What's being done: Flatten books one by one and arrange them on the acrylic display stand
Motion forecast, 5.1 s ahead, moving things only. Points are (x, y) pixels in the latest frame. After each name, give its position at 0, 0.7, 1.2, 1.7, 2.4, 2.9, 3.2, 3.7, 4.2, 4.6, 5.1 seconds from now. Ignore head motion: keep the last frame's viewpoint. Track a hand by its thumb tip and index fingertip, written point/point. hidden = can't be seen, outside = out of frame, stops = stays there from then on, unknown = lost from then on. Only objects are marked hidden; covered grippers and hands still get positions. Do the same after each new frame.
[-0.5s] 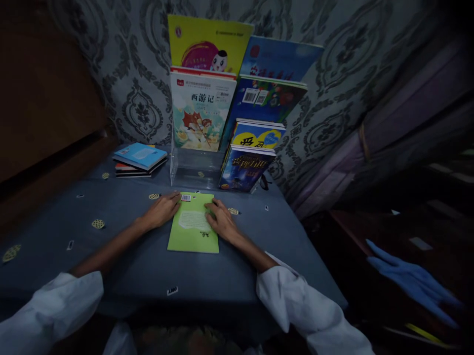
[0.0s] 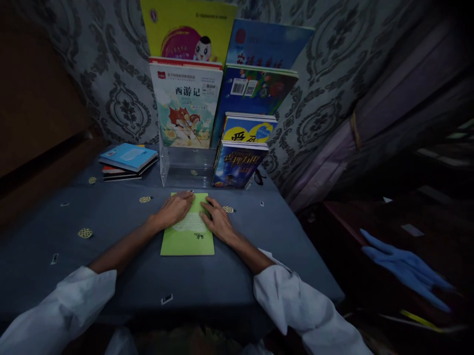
left hand: (193, 203)/(196, 201) (200, 202)/(208, 197) (200, 202)/(208, 197) (199, 204)/(208, 199) (201, 221)/(211, 219) (202, 247)/(213, 246) (196, 264)/(213, 257) (177, 271)/(202, 257) (150, 268)/(164, 255) (150, 269)/(165, 256) (160, 259)/(171, 246)
right hand: (201, 213)/(198, 203) (202, 211)/(199, 201) (202, 211)/(200, 202) (203, 215)/(199, 205) (206, 234)/(201, 222) (211, 265)/(203, 248) (214, 279)/(204, 262) (203, 278)/(193, 263) (167, 284)/(157, 264) (191, 279)/(178, 264) (199, 275)/(188, 264)

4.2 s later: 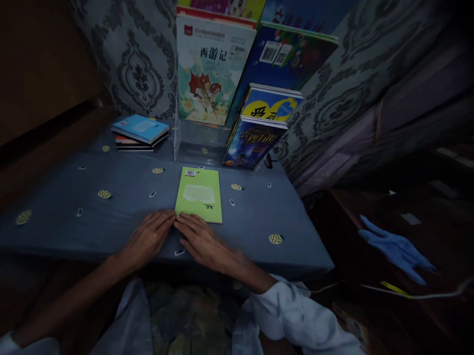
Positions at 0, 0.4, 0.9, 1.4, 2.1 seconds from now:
left hand: (166, 227)/(179, 218) (166, 228)/(180, 219) (176, 220)/(184, 212) (178, 224)/(188, 217) (177, 228)/(188, 216)
right hand: (182, 240)/(172, 224) (202, 239)/(191, 226) (211, 236)/(200, 227) (192, 222)/(181, 215) (183, 187)/(174, 185)

